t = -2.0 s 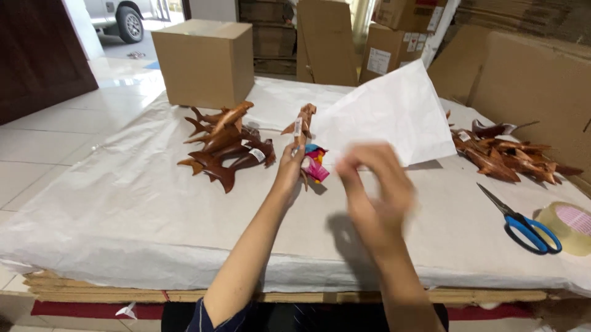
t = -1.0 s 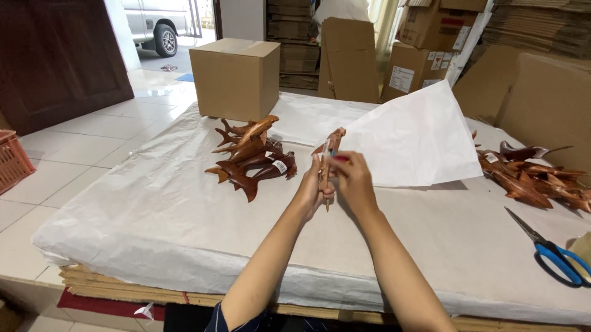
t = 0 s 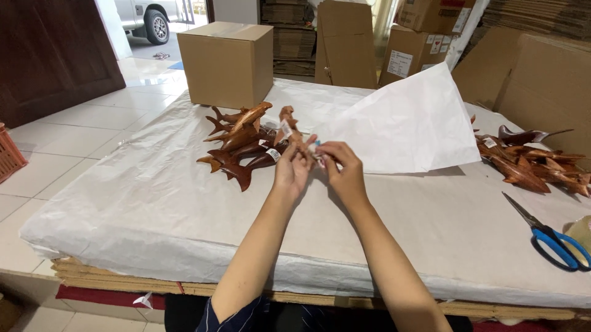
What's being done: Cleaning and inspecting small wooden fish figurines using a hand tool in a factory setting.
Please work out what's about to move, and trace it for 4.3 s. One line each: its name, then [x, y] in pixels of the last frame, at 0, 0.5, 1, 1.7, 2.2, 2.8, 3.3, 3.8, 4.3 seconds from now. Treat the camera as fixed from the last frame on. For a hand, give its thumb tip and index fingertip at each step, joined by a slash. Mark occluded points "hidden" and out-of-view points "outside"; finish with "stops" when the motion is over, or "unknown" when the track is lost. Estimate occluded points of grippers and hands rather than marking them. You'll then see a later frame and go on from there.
light wooden hammerhead shark: [294, 136] [292, 134] [290, 135] [300, 131] [288, 132] [275, 138] [261, 139] [286, 131] [307, 137]
small multicolored cloth: [319, 150] [322, 160] [342, 161] [337, 163] [321, 146] [324, 142] [327, 153] [334, 156] [342, 148]
left hand: [295, 142]/[299, 144] [294, 141]/[301, 138] [301, 138]/[297, 134] [320, 138]/[312, 133] [307, 131]/[300, 132] [297, 134]/[274, 136] [280, 127]/[261, 132] [306, 132]/[290, 126] [310, 134]/[320, 137]
right hand: [323, 157]/[314, 151] [314, 166]/[310, 154] [329, 157]/[329, 152] [328, 158]/[327, 149] [316, 159]/[311, 148] [323, 153]/[317, 139] [333, 152]/[323, 152] [324, 153]/[325, 161] [342, 145]/[343, 129]

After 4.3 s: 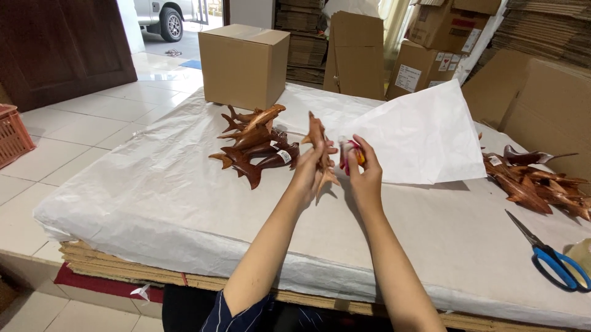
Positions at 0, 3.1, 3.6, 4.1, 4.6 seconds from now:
light wooden hammerhead shark: [318, 143] [315, 153] [314, 147] [315, 150] [329, 148]
small multicolored cloth: [352, 157] [334, 165] [334, 165] [334, 165] [333, 181]

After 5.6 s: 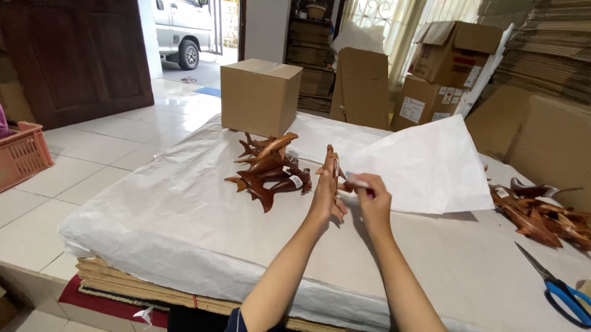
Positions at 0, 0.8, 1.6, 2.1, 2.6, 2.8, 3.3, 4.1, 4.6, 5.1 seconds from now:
light wooden hammerhead shark: [331, 171] [349, 168] [357, 181] [359, 181] [355, 174] [342, 173] [332, 172] [329, 175] [331, 176] [333, 179]
small multicolored cloth: [356, 184] [373, 183] [385, 181] [379, 189] [380, 188] [363, 190] [366, 183] [358, 197] [356, 201] [361, 198]
left hand: [325, 163]/[334, 152] [349, 182]/[343, 164] [349, 190]/[353, 174] [345, 191]/[352, 173] [348, 179]/[347, 179] [335, 171]/[334, 173] [345, 176]/[326, 164] [333, 168]/[324, 167] [347, 174]/[330, 169] [317, 163]/[314, 166]
right hand: [359, 183]/[352, 179] [376, 176]/[375, 177] [381, 177]/[381, 175] [376, 180]/[374, 178] [381, 178]/[381, 174] [365, 183]/[366, 176] [377, 176]/[369, 173] [345, 191]/[350, 186] [349, 193]/[350, 192] [353, 189]/[356, 190]

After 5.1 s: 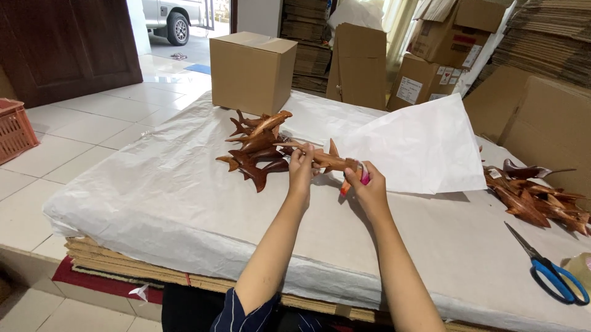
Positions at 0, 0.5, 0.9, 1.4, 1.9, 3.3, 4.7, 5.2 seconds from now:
light wooden hammerhead shark: [328, 160] [359, 160] [354, 169] [285, 184] [265, 195] stops
small multicolored cloth: [356, 180] [386, 174] [379, 178] [378, 179] [371, 180] [348, 181] [352, 185] [348, 186]
glossy wooden hammerhead shark: [270, 124] [270, 124] [270, 124] [270, 124] [270, 124] [250, 175] [236, 182] [236, 182]
brown wooden shark figurine: hidden hidden hidden hidden hidden [265, 141] [258, 151] [261, 164]
left hand: [312, 145]/[309, 147] [323, 148]/[288, 141] [341, 180]/[340, 164] [269, 189]/[271, 176] [234, 177]/[238, 166] [252, 166]/[251, 163] [226, 155]/[230, 154] [262, 167]/[264, 150]
right hand: [348, 171]/[351, 171] [391, 161]/[387, 168] [384, 162]/[379, 165] [391, 165]/[384, 174] [382, 165]/[376, 171] [345, 162]/[344, 179] [351, 167]/[348, 179] [348, 169]/[345, 181]

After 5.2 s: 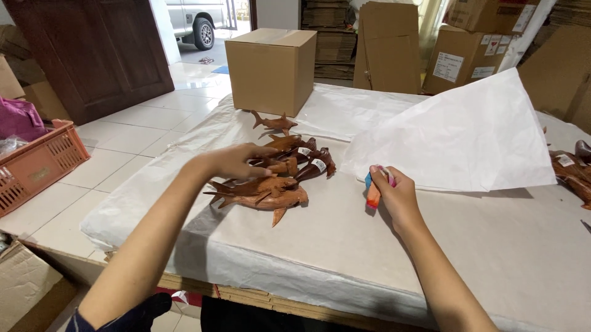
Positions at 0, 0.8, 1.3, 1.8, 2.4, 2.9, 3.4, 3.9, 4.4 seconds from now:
small multicolored cloth: [375, 187] [366, 186] [397, 149] [404, 163] [405, 162] [334, 208] [336, 203] [328, 211] [313, 204]
brown wooden shark figurine: [275, 168] [274, 186] stops
small wooden pointed-nose shark: [276, 124] [276, 124] [276, 124] [277, 126] [285, 139] [275, 173] stops
large golden-brown wooden fish: [284, 145] [284, 145] [284, 145] [284, 145] [284, 145] [284, 145] [275, 158] [257, 165] [262, 160]
dark wooden figurine with label: [313, 169] [313, 169] [313, 169] [313, 169] [313, 169] [313, 169] [310, 185] [305, 183] [302, 183]
left hand: [274, 173]/[278, 153] [258, 141]/[262, 143] [279, 135]/[278, 140] [262, 135]/[262, 120] [250, 143]/[256, 143] [250, 167]/[253, 165] [279, 154]/[277, 149] [288, 139]/[288, 155] [253, 167]/[261, 154]
right hand: [374, 167]/[371, 181] [364, 169]/[362, 182] [392, 136]/[395, 149] [400, 151]/[399, 159] [399, 148]/[399, 159] [322, 194]/[297, 170] [337, 187]/[315, 171] [327, 192]/[308, 173] [314, 203]/[299, 193]

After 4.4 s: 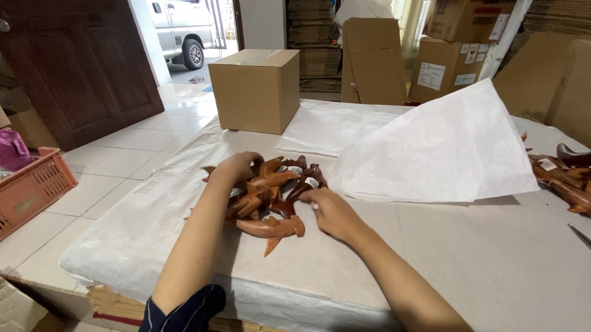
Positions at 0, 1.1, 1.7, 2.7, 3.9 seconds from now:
light wooden hammerhead shark: [272, 228] [272, 228] [272, 228] [288, 235] [305, 190]
small multicolored cloth: [316, 207] hidden [314, 184] [305, 191] [377, 176]
small wooden pointed-nose shark: [272, 182] [275, 173] [287, 199] [288, 189] hidden
large golden-brown wooden fish: [263, 169] [277, 166] stops
dark wooden figurine with label: [304, 187] [331, 166] [300, 161] [292, 161] [292, 161]
dark wooden figurine with label: [293, 171] [303, 176] [294, 171] [276, 157] [276, 157]
left hand: [254, 176]/[261, 164] [279, 185]/[275, 174] [284, 195]/[285, 178] [263, 226]/[239, 166] [319, 223]/[315, 188]
right hand: [316, 206]/[301, 198] [329, 188]/[315, 174] [294, 182]/[291, 167] [287, 211]/[283, 182] [380, 152]/[369, 149]

